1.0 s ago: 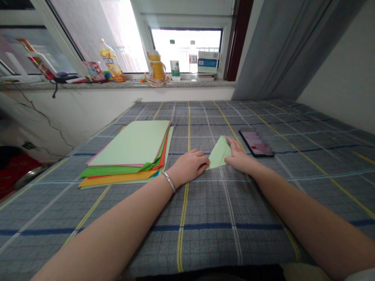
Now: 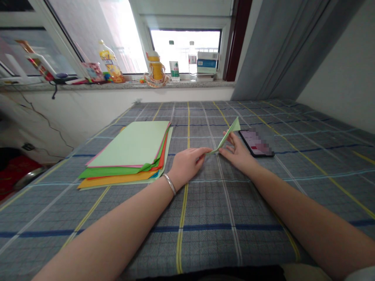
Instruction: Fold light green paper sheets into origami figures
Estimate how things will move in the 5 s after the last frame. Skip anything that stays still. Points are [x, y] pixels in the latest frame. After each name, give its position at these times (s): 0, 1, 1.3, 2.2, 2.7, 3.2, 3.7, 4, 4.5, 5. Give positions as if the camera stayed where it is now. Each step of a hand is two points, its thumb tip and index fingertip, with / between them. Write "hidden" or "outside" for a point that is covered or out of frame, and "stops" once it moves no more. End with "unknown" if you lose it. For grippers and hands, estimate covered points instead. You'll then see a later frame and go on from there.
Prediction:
light green origami paper: [227, 137] [224, 141] [220, 146] [210, 150] [211, 153] [210, 155] [209, 161] stops
left hand: [204, 158]/[211, 151] [211, 157]/[214, 148] [209, 160]/[210, 145] [204, 153]/[208, 141] [201, 153]/[209, 147] [198, 150]/[205, 148] [192, 158]/[198, 152] [192, 157]/[198, 151] [192, 159]/[199, 150] [197, 161]/[205, 152]
right hand: [219, 150]/[225, 130] [216, 150]/[220, 135] [218, 151]/[217, 133] [220, 155]/[211, 139] [223, 152]/[219, 144] [221, 150]/[225, 152] [227, 158]/[224, 156] [221, 158]/[218, 157] [221, 163]/[219, 164] [222, 163]/[219, 165]

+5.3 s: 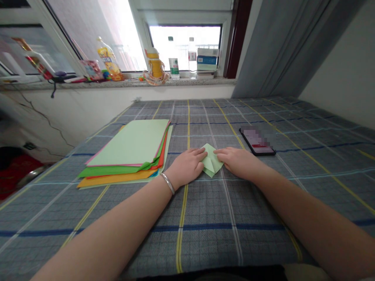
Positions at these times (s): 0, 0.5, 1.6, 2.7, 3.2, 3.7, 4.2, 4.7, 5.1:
left hand: [203, 161]/[208, 154] [209, 166]/[208, 152] [209, 157]/[209, 146] [212, 168]/[200, 152] [210, 171]/[194, 166] [203, 169]/[190, 166] [200, 169]/[200, 156] [201, 168]/[203, 158] [203, 165]/[203, 164]
right hand: [223, 161]/[218, 163] [221, 162]/[216, 160] [209, 161]/[207, 146] [213, 167]/[219, 157] [215, 167]/[226, 164] [222, 166]/[232, 162] [224, 167]/[220, 156] [223, 169]/[218, 162] [221, 164]/[218, 163]

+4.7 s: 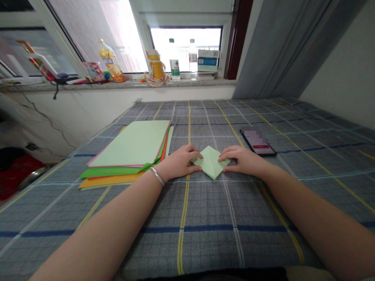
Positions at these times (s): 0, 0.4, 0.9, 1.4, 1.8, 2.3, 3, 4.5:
light green origami paper: [211, 162] [212, 163] [212, 163] [212, 167] [211, 168] [212, 169] [214, 150] [209, 159]
left hand: [201, 169]/[204, 159] [204, 166]/[204, 165] [205, 162]/[207, 161] [213, 170]/[211, 163] [211, 164]/[205, 161] [210, 165]/[208, 152] [217, 169]/[217, 165] [200, 158]/[195, 152]
right hand: [224, 170]/[219, 163] [222, 165]/[219, 164] [218, 162]/[219, 162] [216, 163]/[219, 163] [215, 162]/[216, 161] [215, 162]/[215, 161] [223, 151]/[224, 151] [223, 160]/[223, 159]

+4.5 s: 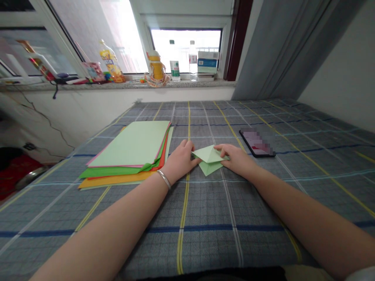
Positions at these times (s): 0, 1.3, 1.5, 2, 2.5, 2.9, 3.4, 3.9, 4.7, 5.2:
light green origami paper: [209, 159] [211, 165] [211, 166] [212, 166] [211, 165] [211, 166] stops
left hand: [199, 158]/[195, 153] [198, 162]/[194, 165] [199, 162]/[195, 165] [204, 161]/[198, 167] [196, 163]/[192, 166] [193, 166]/[190, 168] [194, 162]/[189, 167] [193, 164]/[189, 168] [195, 165]/[190, 169] [189, 167]/[185, 170]
right hand: [223, 160]/[223, 159] [227, 163]/[230, 166] [222, 165]/[223, 165] [216, 160]/[222, 166] [215, 156]/[219, 159] [215, 157]/[219, 159] [215, 156]/[218, 158] [215, 158]/[211, 152] stops

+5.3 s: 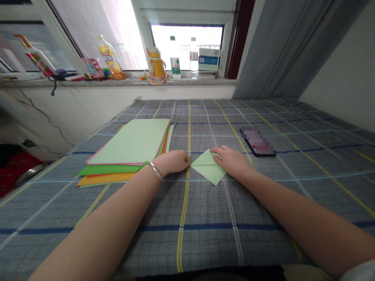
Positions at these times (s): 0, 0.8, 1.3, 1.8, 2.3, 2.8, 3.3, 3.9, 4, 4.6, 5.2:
light green origami paper: [209, 166] [215, 167] [217, 167] [217, 168] [217, 168] [216, 167] [212, 166] [211, 164] [211, 165] [212, 167] [212, 162]
left hand: [188, 164]/[184, 169] [211, 163]/[210, 151] [212, 162]/[212, 151] [216, 160]/[211, 151] [215, 162]/[212, 151] [214, 162]/[211, 150] [196, 164]/[203, 151] [192, 165]/[200, 154] [199, 163]/[200, 155] [208, 165]/[206, 156] [211, 162]/[206, 165]
right hand: [214, 156]/[211, 151] [220, 158]/[222, 156] [226, 161]/[234, 165] [216, 162]/[231, 167] [224, 164]/[234, 167] [228, 166]/[238, 166] [233, 166]/[237, 164] [227, 163]/[229, 164] [222, 162]/[227, 164] [215, 169]/[217, 167] [215, 163]/[216, 163]

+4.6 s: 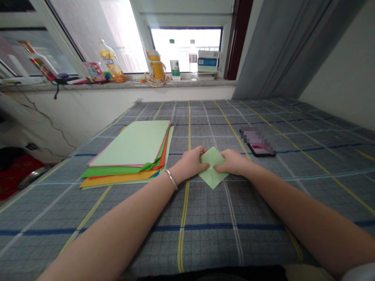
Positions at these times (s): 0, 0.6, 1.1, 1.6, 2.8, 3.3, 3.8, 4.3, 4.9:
light green origami paper: [213, 168] [212, 163] [212, 158] [210, 156] [211, 152] [212, 151] [217, 145] [220, 143] [218, 149]
left hand: [208, 166]/[207, 157] [211, 163]/[206, 165] [209, 161]/[206, 162] [208, 159]/[206, 157] [207, 157]/[209, 153] [205, 157]/[208, 154] [201, 152]/[199, 154] [201, 150]/[199, 152] [208, 150]/[204, 158]
right hand: [216, 169]/[217, 168] [215, 164]/[216, 163] [218, 160]/[216, 159] [224, 153]/[223, 154] [214, 148]/[215, 148] [216, 146]/[217, 147] [222, 142]/[224, 141] [227, 139]/[229, 138] [223, 144]/[223, 144]

